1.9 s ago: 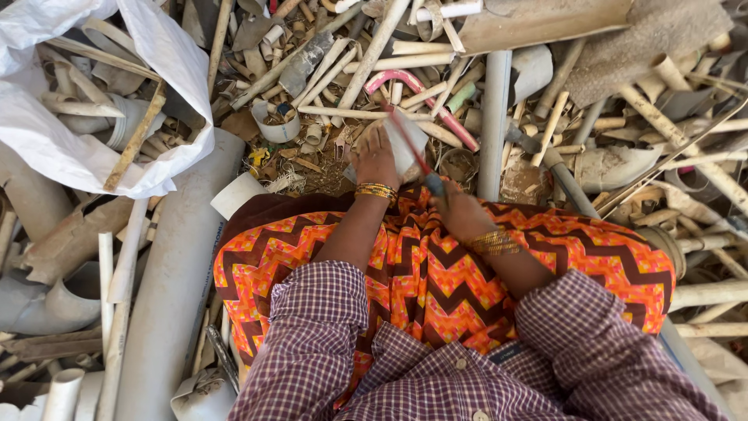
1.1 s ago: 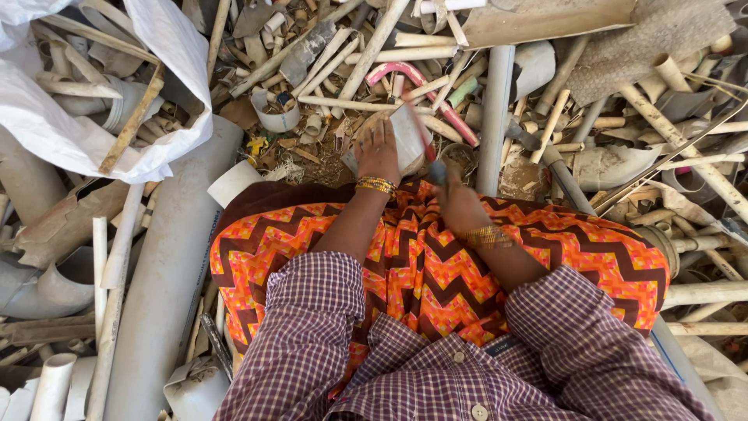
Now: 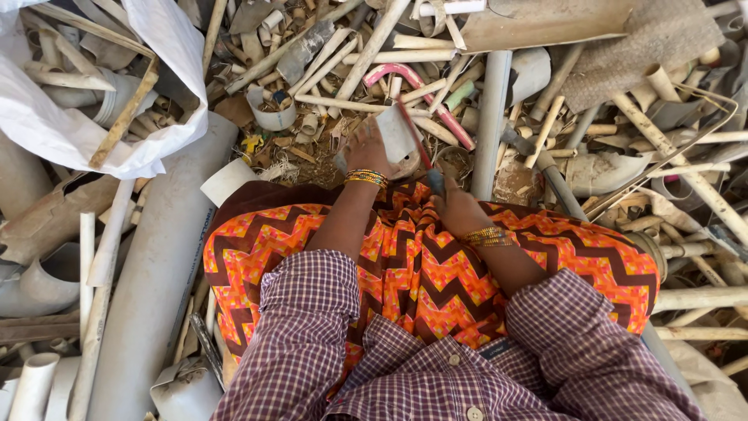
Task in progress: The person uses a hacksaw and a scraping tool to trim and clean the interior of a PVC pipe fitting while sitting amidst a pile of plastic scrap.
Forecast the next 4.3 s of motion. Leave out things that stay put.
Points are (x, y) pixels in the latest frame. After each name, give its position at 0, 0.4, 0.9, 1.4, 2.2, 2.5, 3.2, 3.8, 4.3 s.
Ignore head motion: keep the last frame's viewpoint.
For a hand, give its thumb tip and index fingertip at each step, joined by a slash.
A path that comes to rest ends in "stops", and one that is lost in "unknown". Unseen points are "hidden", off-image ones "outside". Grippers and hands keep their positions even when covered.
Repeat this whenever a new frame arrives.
grey PVC pipe ring with label: (392, 134) (389, 134) (389, 140) (407, 154) (400, 148) stops
red-bladed scraping knife with blue handle: (420, 147) (424, 143) (424, 148) (439, 134) (415, 137) (424, 135) (429, 131) stops
left hand: (400, 169)/(368, 113) (395, 163)/(360, 121) (395, 175)/(362, 129) (404, 144)/(386, 139) (390, 131)/(370, 125) (395, 133)/(374, 124) (402, 148)/(397, 150) (395, 144)/(388, 145) (397, 144)/(386, 145)
right hand: (435, 197)/(448, 176) (438, 197)/(453, 173) (436, 198)/(450, 171) (450, 186)/(460, 170) (431, 193)/(443, 157) (437, 190)/(450, 159) (438, 188)/(452, 165) (441, 192)/(454, 175) (441, 192)/(455, 175)

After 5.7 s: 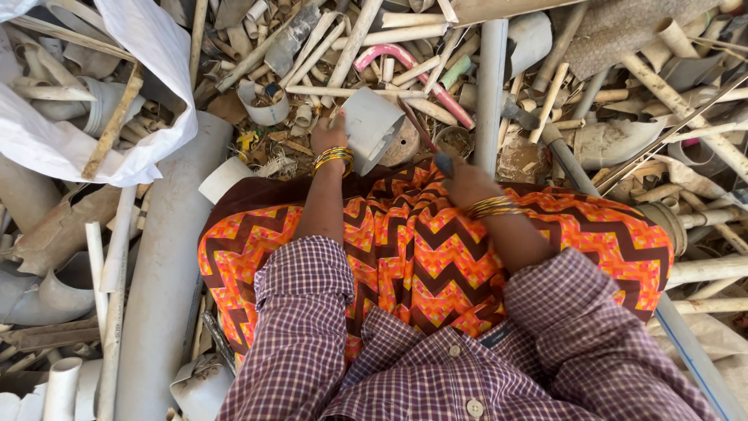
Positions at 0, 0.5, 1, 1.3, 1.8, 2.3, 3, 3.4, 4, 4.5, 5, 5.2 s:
grey PVC pipe ring with label: (369, 127) (381, 138) (391, 141) (383, 135) (383, 130) stops
red-bladed scraping knife with blue handle: (427, 138) (441, 167) (435, 175) (429, 170) (424, 181) (411, 183) (424, 209) (421, 184) (405, 188) (411, 187) stops
left hand: (343, 111)/(342, 127) (346, 114)/(329, 100) (406, 158)/(375, 104) (389, 170)/(363, 110) (396, 133)/(365, 98) (387, 137)/(368, 99) (377, 133)/(355, 99) (381, 133)/(361, 98) (381, 131)/(361, 98) (386, 135)/(367, 100) stops
right hand: (447, 186)/(455, 164) (465, 192)/(464, 171) (456, 194)/(454, 173) (456, 195)/(453, 173) (454, 206)/(447, 187) (440, 207)/(437, 189) (451, 222)/(448, 210) (456, 215)/(451, 194) (434, 214)/(430, 196) (448, 207)/(439, 191) (447, 211)/(442, 191) (440, 211)/(433, 192)

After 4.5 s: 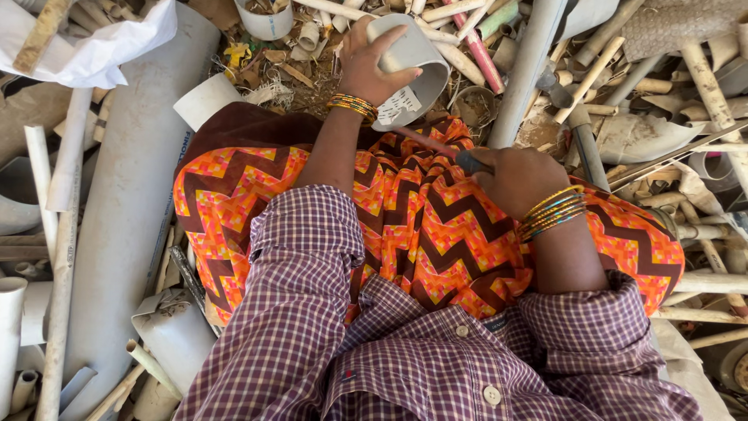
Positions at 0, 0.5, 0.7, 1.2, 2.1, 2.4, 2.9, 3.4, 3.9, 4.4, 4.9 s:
grey PVC pipe ring with label: (409, 70) (411, 70) (410, 69) (417, 74) (422, 79) (425, 73) (423, 77) (415, 71) stops
red-bladed scraping knife with blue handle: (439, 146) (444, 150) (438, 150) (428, 154) (464, 155) (457, 145) (433, 122) (475, 115) (459, 133) (479, 135) (445, 124)
left hand: (415, 77)/(401, 29) (414, 75)/(400, 28) (415, 77)/(402, 31) (422, 93)/(418, 45) (420, 85)/(411, 35) (425, 79)/(416, 29) (420, 67)/(404, 24) (416, 59)/(394, 20) (423, 64)/(404, 23) stops
right hand: (478, 177)/(469, 157) (478, 182)/(474, 158) (468, 181)/(462, 157) (458, 179)/(452, 161) (499, 178)/(486, 162) (490, 180)/(480, 158) (454, 153)/(454, 127) (494, 150)/(496, 127) (484, 172)/(485, 144) (507, 175)/(511, 153) (469, 160)/(468, 139)

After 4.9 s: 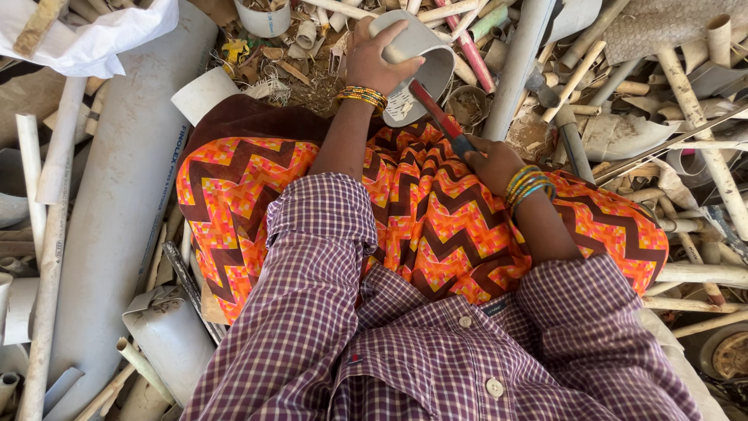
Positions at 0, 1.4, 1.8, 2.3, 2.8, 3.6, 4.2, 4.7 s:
grey PVC pipe ring with label: (414, 66) (425, 60) (423, 67) (447, 58) (418, 56) (416, 58) (403, 50) (489, 72)
red-bladed scraping knife with blue handle: (442, 118) (455, 118) (441, 114) (459, 132) (449, 94) (455, 111) (542, 39) (626, 39)
left hand: (419, 64)/(402, 20) (437, 59)/(411, 7) (432, 80)/(422, 32) (458, 84)/(454, 33) (423, 60)/(403, 9) (420, 50)/(399, 5) (391, 26)/(362, 10) (479, 99)/outside
right hand: (464, 154)/(463, 134) (487, 147)/(481, 147) (458, 140)/(459, 134) (484, 162)/(488, 161) (462, 122)/(466, 107) (468, 155)/(474, 129) (532, 109)/(536, 111) (531, 116)/(548, 67)

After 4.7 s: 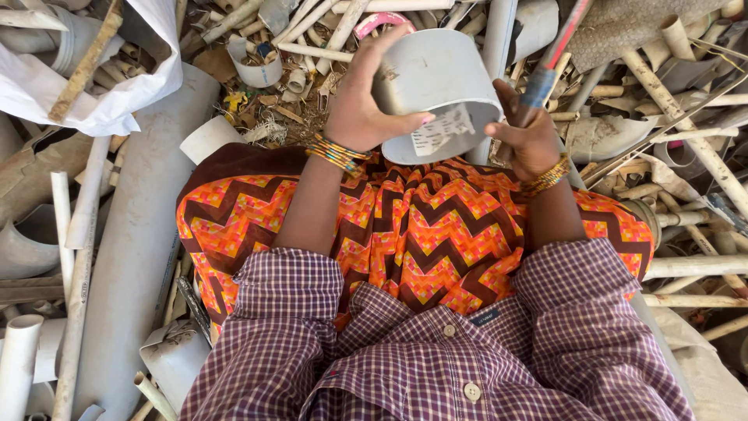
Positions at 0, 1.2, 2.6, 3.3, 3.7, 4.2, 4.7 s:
grey PVC pipe ring with label: (435, 96) (419, 94) (447, 84) (419, 94) (416, 94) (411, 106) (414, 103)
red-bladed scraping knife with blue handle: (554, 53) (529, 66) (560, 55) (526, 57) (517, 55) (498, 62) (513, 57)
left hand: (424, 120)/(402, 34) (433, 154)/(429, 140) (393, 122)/(390, 117) (422, 153)/(420, 148) (415, 148)/(418, 140) (407, 113)/(404, 104) (421, 156)/(417, 144)
right hand: (483, 130)/(496, 86) (459, 142)/(478, 96) (476, 128)/(495, 102) (456, 135)/(477, 98) (453, 135)/(472, 98) (449, 145)/(466, 117) (453, 141)/(466, 117)

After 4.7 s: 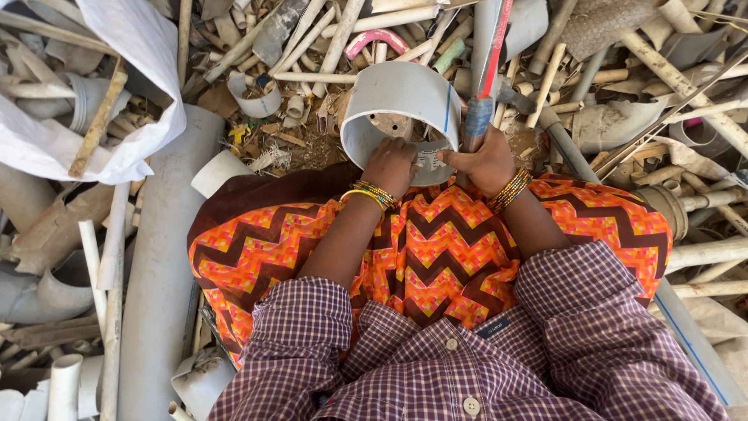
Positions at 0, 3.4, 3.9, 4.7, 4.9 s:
grey PVC pipe ring with label: (401, 120) hidden hidden outside (470, 31)
red-bladed scraping knife with blue handle: (491, 68) outside hidden outside outside
right hand: (441, 156)/(452, 130) outside unknown

